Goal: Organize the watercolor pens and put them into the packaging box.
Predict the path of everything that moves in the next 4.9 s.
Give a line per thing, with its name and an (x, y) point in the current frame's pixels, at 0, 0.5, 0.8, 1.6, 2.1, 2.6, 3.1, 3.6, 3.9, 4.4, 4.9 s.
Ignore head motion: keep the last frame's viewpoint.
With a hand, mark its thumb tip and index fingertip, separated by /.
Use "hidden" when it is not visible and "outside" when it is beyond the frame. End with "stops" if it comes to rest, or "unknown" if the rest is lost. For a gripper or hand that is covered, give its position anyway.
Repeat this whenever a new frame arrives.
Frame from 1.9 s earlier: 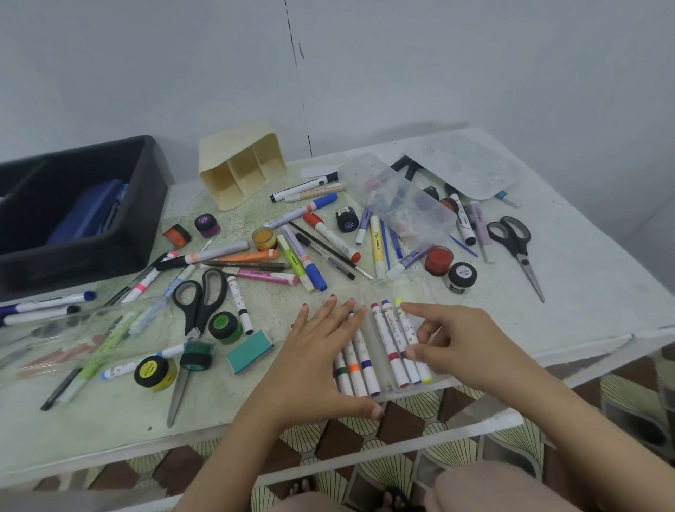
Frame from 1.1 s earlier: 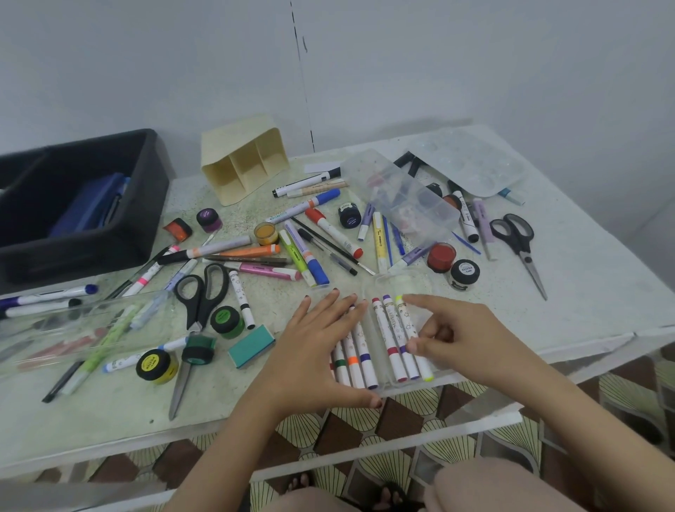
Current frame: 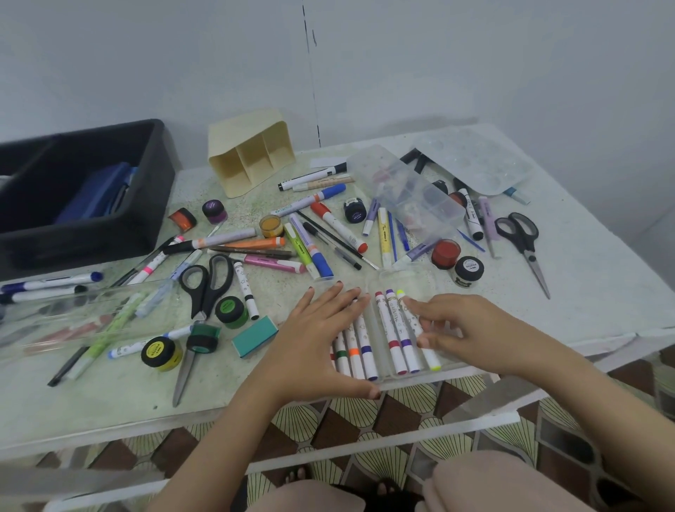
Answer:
white watercolor pen with light blue band: (149, 342) (149, 342) (149, 342) (149, 342) (152, 339) (138, 330) (253, 263) (377, 304) (417, 316) (428, 329) (428, 327)
white watercolor pen with black band: (247, 290) (247, 290) (247, 290) (247, 290) (247, 290) (249, 272) (360, 281) (438, 312) (440, 320) stops
left hand: (387, 392)/(374, 285) (369, 387)/(346, 288) (362, 386)/(336, 290) (355, 368)/(332, 294) (129, 353)/(139, 333) (127, 348)/(128, 341) (246, 293)/(249, 278) (371, 283)/(368, 272) (413, 294)/(402, 270) (433, 302)/(422, 273) (442, 329)/(420, 276)
right hand: (407, 333)/(391, 291) (413, 341)/(399, 304) (414, 353)/(402, 314) (410, 354)/(396, 315) (243, 267)/(256, 269) (242, 271)/(258, 273) (352, 274)/(350, 268) (433, 304)/(435, 296) (432, 313)/(422, 269) stops

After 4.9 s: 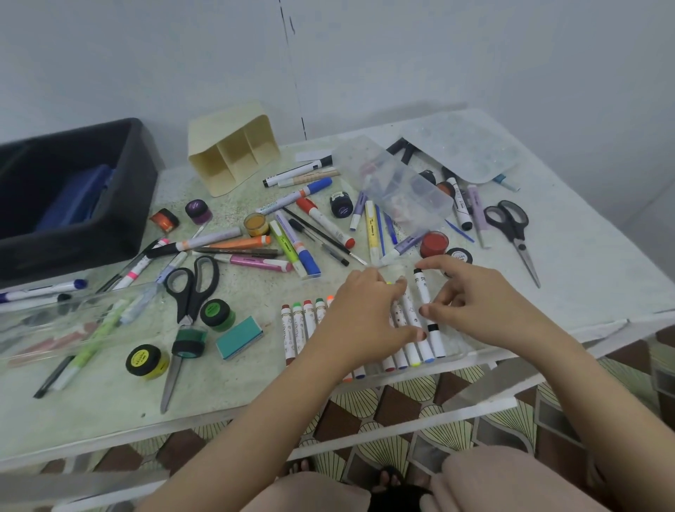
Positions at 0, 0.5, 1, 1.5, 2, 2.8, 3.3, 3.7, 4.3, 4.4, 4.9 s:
white watercolor pen with pink band: (139, 267) (139, 267) (139, 267) (139, 267) (139, 267) (139, 267) (139, 267) (140, 277) (150, 264) (154, 263) (156, 240)
left hand: (430, 324)/(408, 270) (426, 326)/(406, 269) (426, 328)/(405, 270) (434, 342)/(406, 270) (428, 339)/(403, 266) (153, 351)/(162, 329) outside outside outside outside outside
right hand: (416, 305)/(409, 264) (419, 330)/(401, 271) (421, 318)/(404, 272) (426, 337)/(402, 280) (427, 345)/(404, 277) (274, 320)/(266, 304) (113, 273)/(94, 263) (122, 261)/(130, 268) (133, 260)/(146, 262) (137, 260)/(143, 260) (131, 233)/(139, 250)

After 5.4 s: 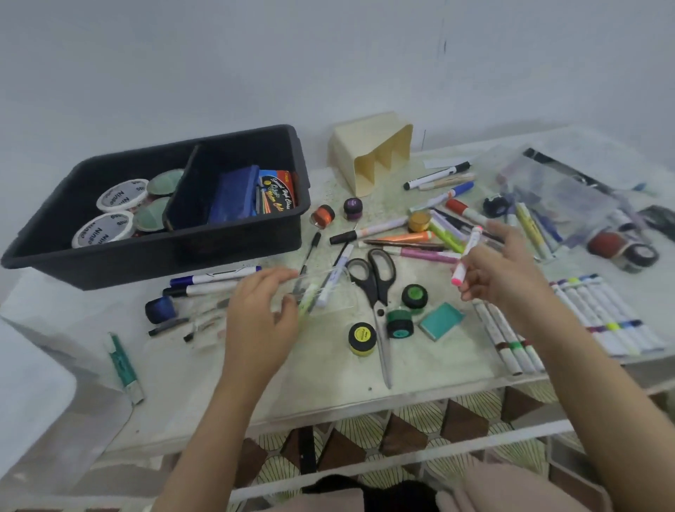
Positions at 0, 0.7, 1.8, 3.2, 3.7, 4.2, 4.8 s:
clear plastic watercolor pen case: (564, 319) (564, 319) (559, 322) (518, 308) (523, 307) (532, 304) (529, 304)
white watercolor pen with pink band: (466, 257) (643, 300) (632, 313) hidden hidden hidden hidden
left hand: (286, 296)/(297, 271) (567, 369)/(522, 276) (579, 372)/(531, 280) (498, 294)/(481, 271) (511, 294)/(504, 281) (517, 324)/(518, 314) (550, 356)/(524, 328)
right hand: (461, 261)/(475, 223) (641, 308)/(628, 257) (636, 315)/(608, 281) (542, 361)/(522, 312) (549, 356)/(517, 317) (596, 336)/(554, 315) (594, 350)/(573, 301)

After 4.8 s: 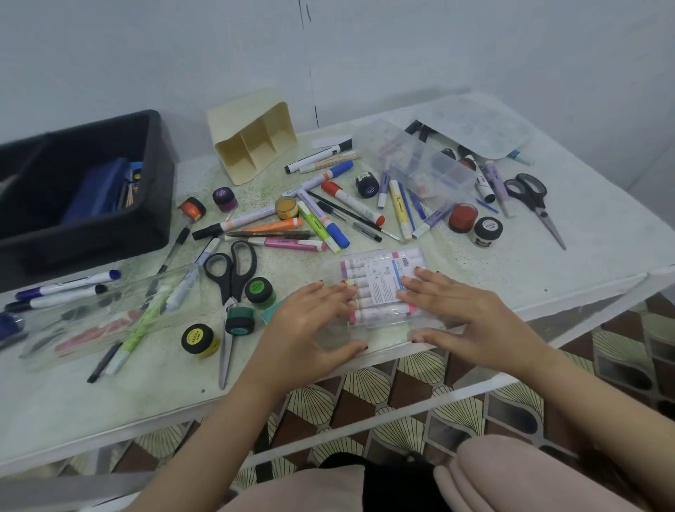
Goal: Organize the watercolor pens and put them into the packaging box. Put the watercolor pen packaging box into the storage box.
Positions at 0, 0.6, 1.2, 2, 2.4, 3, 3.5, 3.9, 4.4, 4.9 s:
clear plastic watercolor pen case: (378, 287) (378, 285) (376, 286) (374, 309) (277, 300) (119, 164) (108, 177) (111, 187) (106, 192) (114, 189)
left hand: (368, 343)/(355, 314) (360, 319)/(353, 312) (367, 328)/(359, 293) (353, 311)/(340, 280) (231, 232)/(241, 228) (38, 225)/(4, 205) (31, 225)/outside (39, 222)/outside (36, 222)/outside (182, 234)/(194, 216)
right hand: (411, 332)/(400, 284) (412, 315)/(401, 288) (405, 318)/(391, 283) (413, 299)/(396, 254) (287, 265)/(262, 225) (118, 163)/(140, 135) (99, 169)/(112, 164) (110, 182)/(126, 172) (73, 186)/(100, 177) (310, 207)/(308, 198)

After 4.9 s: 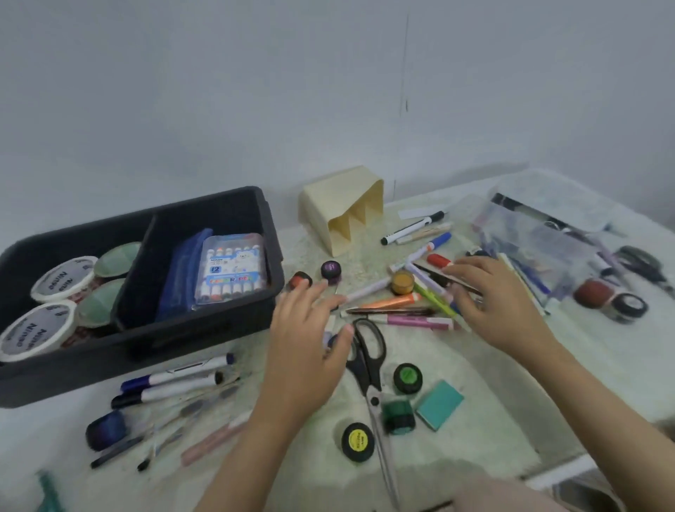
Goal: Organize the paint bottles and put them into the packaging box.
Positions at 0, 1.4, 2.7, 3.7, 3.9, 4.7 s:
clear plastic compartment box: (522, 245) (560, 260) (582, 368) stops
white paint jar with black lid: (625, 308) (625, 308) (631, 299) (674, 326) (651, 332) (633, 329)
red paint jar with black lid: (593, 293) (593, 293) (593, 293) (586, 271) (607, 294) (616, 336)
left hand: (350, 321)/(346, 298) (577, 290)/(517, 219) (606, 369)/(536, 320) (604, 269)/(598, 256) (629, 301)/(630, 280) (622, 347)/(626, 326)
right hand: (454, 286)/(443, 275) outside/(663, 212) (645, 300)/(620, 280) outside/(666, 309) (674, 342)/(639, 317) (643, 343)/(623, 314)

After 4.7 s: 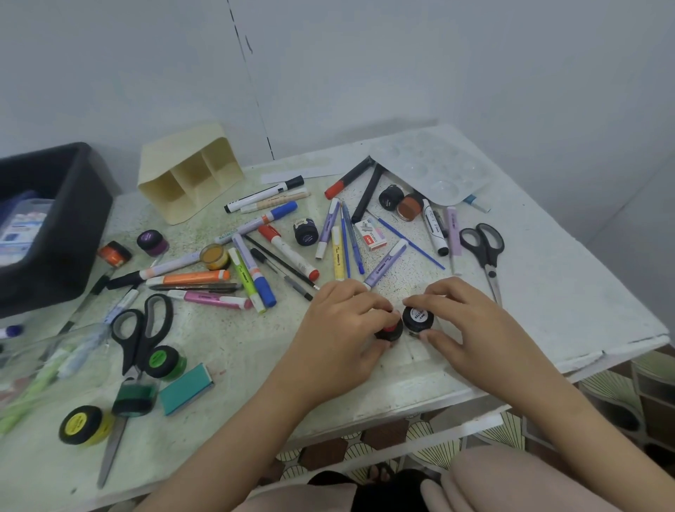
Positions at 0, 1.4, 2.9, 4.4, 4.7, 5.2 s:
brown paint jar with black lid: (409, 207) (450, 235) (356, 330) hidden hidden hidden
black paint jar: (391, 197) (402, 196) (328, 340) (322, 348) stops
dark blue paint jar with black lid: (306, 231) (306, 231) (306, 231) (293, 321) (301, 349) (301, 351)
ochre paint jar with black lid: (215, 257) (215, 257) (215, 257) (213, 256) (206, 278) (251, 348)
left hand: (386, 339)/(395, 317) (407, 202)/(402, 188) (334, 359)/(338, 323) (201, 235)/(226, 253) (196, 257)/(232, 257) (252, 364)/(259, 324)
right hand: (420, 335)/(403, 303) (441, 250)/(446, 220) (359, 339)/(349, 320) (278, 345)/(273, 317) (313, 365)/(281, 347) (314, 366)/(283, 342)

